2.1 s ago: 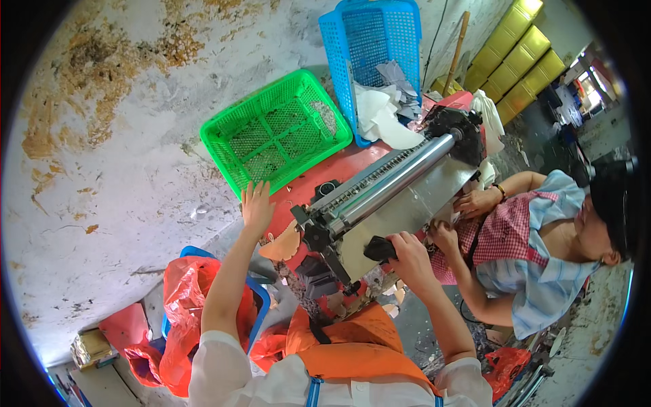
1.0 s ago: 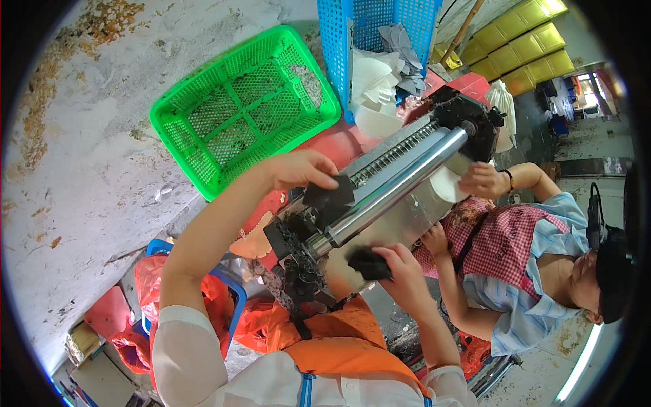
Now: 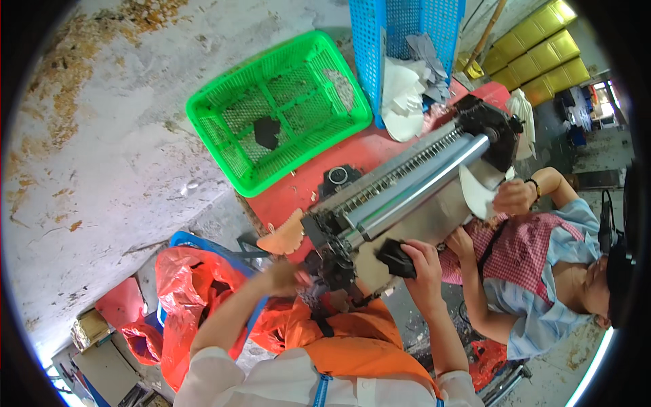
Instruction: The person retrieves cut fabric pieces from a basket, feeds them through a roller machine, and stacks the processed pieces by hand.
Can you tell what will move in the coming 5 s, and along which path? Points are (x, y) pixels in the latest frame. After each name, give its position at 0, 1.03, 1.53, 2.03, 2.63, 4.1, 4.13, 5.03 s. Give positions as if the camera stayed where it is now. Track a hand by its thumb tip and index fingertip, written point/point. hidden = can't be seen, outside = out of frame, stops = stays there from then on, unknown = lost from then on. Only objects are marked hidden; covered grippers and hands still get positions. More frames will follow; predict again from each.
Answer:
stack of black fabric pieces: (396, 258) (400, 251) (401, 242) (411, 258) (398, 248) (403, 256) (402, 256) (398, 244)
small bunch of black fabric pieces: hidden hidden (371, 178) (370, 170) (365, 176) (389, 175) (374, 190) (266, 137)
left hand: (308, 289)/(301, 282) (332, 290)/(336, 281) (369, 184)/(371, 176) (369, 173)/(375, 163) (360, 182)/(372, 167) (357, 187)/(374, 168) (352, 190)/(369, 176) (362, 188)/(375, 176)
right hand: (405, 267)/(405, 246) (408, 259)/(407, 240) (410, 252)/(407, 231) (411, 260)/(411, 238) (403, 255)/(401, 234) (405, 262)/(404, 242) (405, 262)/(404, 242) (399, 252)/(399, 233)

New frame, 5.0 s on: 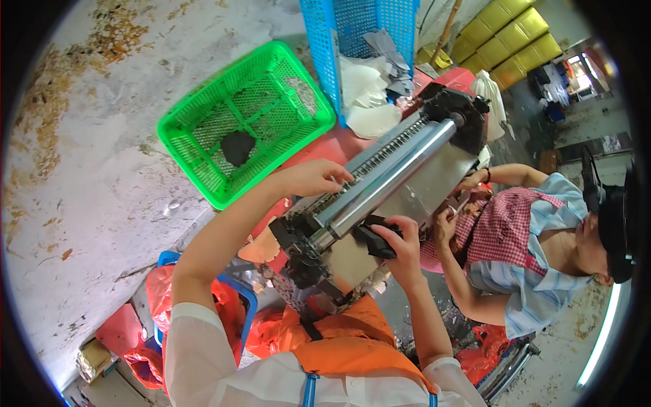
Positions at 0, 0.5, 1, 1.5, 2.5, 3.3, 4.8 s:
stack of black fabric pieces: (376, 240) (379, 250) (381, 252) (373, 251) (377, 239) (389, 256) (381, 253)
small bunch of black fabric pieces: hidden (346, 188) (350, 190) (340, 164) (349, 173) (342, 192) (331, 195)
left hand: (335, 189)/(348, 176) (342, 189)/(348, 177) (348, 189)/(350, 185) (338, 165)/(341, 153) (343, 179)/(353, 165) (337, 186)/(348, 169) (322, 189)/(330, 173)
right hand: (379, 247)/(376, 229) (384, 252)/(381, 235) (388, 260)/(382, 236) (386, 257)/(380, 237) (384, 243)/(381, 227) (386, 261)/(382, 240) (387, 262)/(378, 244)

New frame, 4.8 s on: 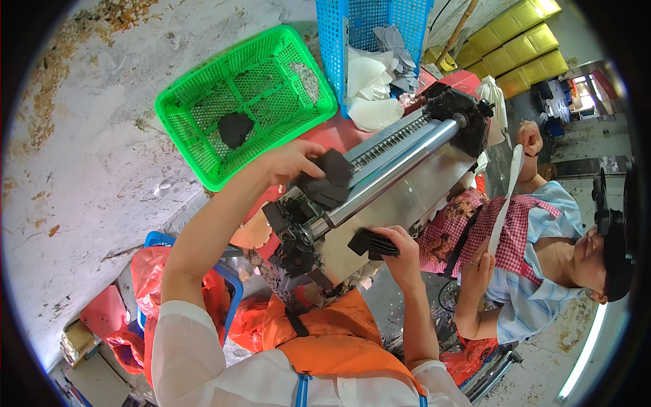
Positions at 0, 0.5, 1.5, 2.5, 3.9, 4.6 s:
stack of black fabric pieces: (374, 244) (392, 237) (374, 245) (364, 237) (381, 243) (378, 249)
small bunch of black fabric pieces: (329, 179) (229, 143) stops
small bunch of black fabric pieces: hidden hidden (341, 183) (341, 187) (260, 130) (260, 130)
left hand: (318, 174)/(327, 159) (320, 179)/(326, 163) (336, 176)/(341, 169) (333, 180)/(339, 168) (347, 187)/(354, 172) (355, 183)/(357, 175)
right hand: (380, 254)/(373, 234) (377, 240)/(382, 228) (384, 252)/(374, 230) (376, 244)/(373, 226) (391, 257)/(389, 240) (388, 260)/(384, 242)

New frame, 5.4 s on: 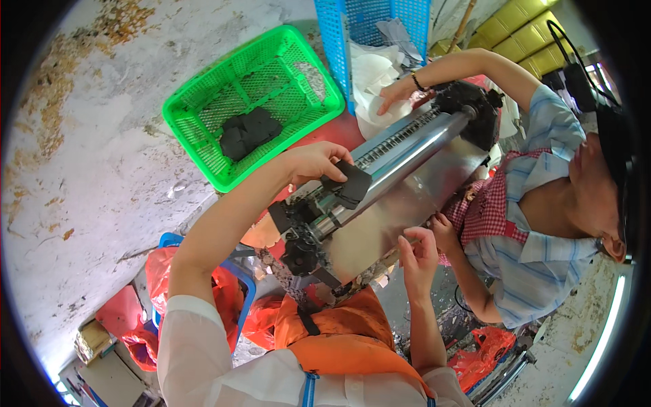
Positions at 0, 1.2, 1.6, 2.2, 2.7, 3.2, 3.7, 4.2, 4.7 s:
stack of black fabric pieces: hidden (303, 272) (307, 273) (336, 323) (366, 317) (373, 280) (369, 236) (384, 247) (375, 236)
small bunch of black fabric pieces: (347, 184) (249, 138) stops
left hand: (341, 182)/(349, 170) (308, 302)/(293, 280) (314, 300)/(292, 277) (334, 325)/(329, 299) (372, 335)/(390, 294) (352, 293)/(356, 273) (317, 185)/(317, 172) (351, 188)/(354, 183) (346, 180)/(351, 171)
right hand: (400, 241)/(406, 235) (317, 279)/(306, 265) (316, 285)/(307, 274) (327, 337)/(323, 309) (362, 332)/(348, 301) (365, 288)/(371, 266) (387, 241)/(380, 222) (390, 261)/(384, 238) (386, 240)/(382, 220)

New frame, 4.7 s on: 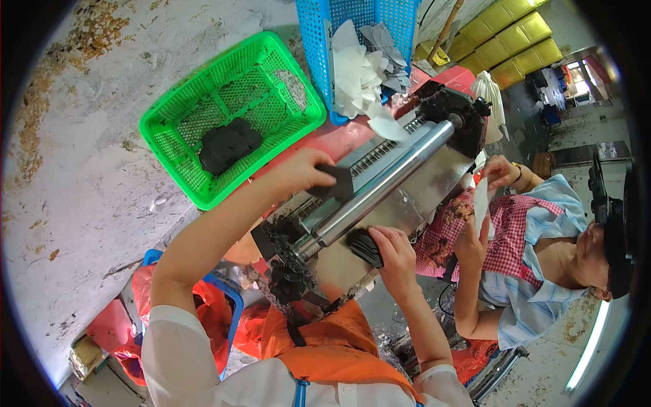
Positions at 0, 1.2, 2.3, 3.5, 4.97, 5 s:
stack of black fabric pieces: (364, 247) (370, 249) (367, 253) (365, 261) (361, 252) (361, 251)
small bunch of black fabric pieces: (333, 183) (328, 191) (251, 110) stops
small bunch of black fabric pieces: hidden hidden (335, 194) (318, 192) (328, 166) (328, 169)
left hand: (333, 190)/(337, 180) (317, 185)/(324, 172) (332, 192)/(336, 186) (307, 193)/(314, 184) (320, 166)/(322, 156) (321, 168)/(323, 158)
right hand: (376, 250)/(371, 231) (378, 259)/(376, 235) (368, 258)/(369, 240) (368, 266)/(371, 251) (373, 255)/(374, 244) (372, 253)/(372, 242)

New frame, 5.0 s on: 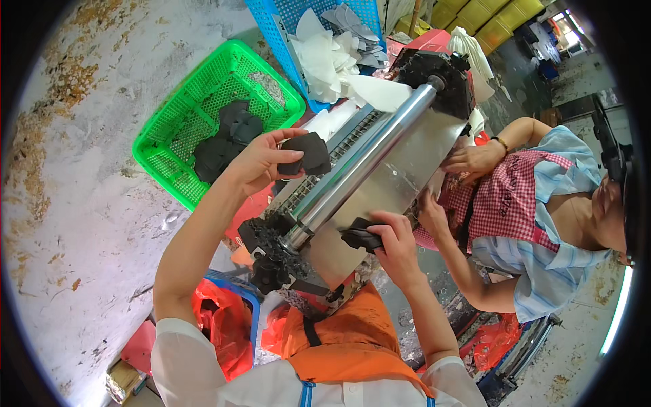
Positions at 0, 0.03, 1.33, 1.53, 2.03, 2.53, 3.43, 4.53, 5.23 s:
small bunch of black fabric pieces: (304, 155) (304, 158) (243, 123) (243, 123) (243, 121) (234, 116) (233, 111) (220, 117) (220, 117)
left hand: (303, 157)/(306, 147) (304, 159)/(307, 148) (289, 159)/(294, 143) (240, 133)/(236, 121) (250, 136)/(238, 111) (224, 127)/(213, 107) (225, 120)/(221, 113) (201, 138)/(196, 134) (294, 288)/(282, 241)
right hand: (376, 239)/(373, 227) (374, 237)/(371, 225) (376, 241)/(367, 227) (378, 244)/(371, 228) (381, 252)/(373, 236) (381, 252)/(375, 235) (382, 251)/(374, 234) (381, 250)/(376, 233) (373, 255)/(377, 240)

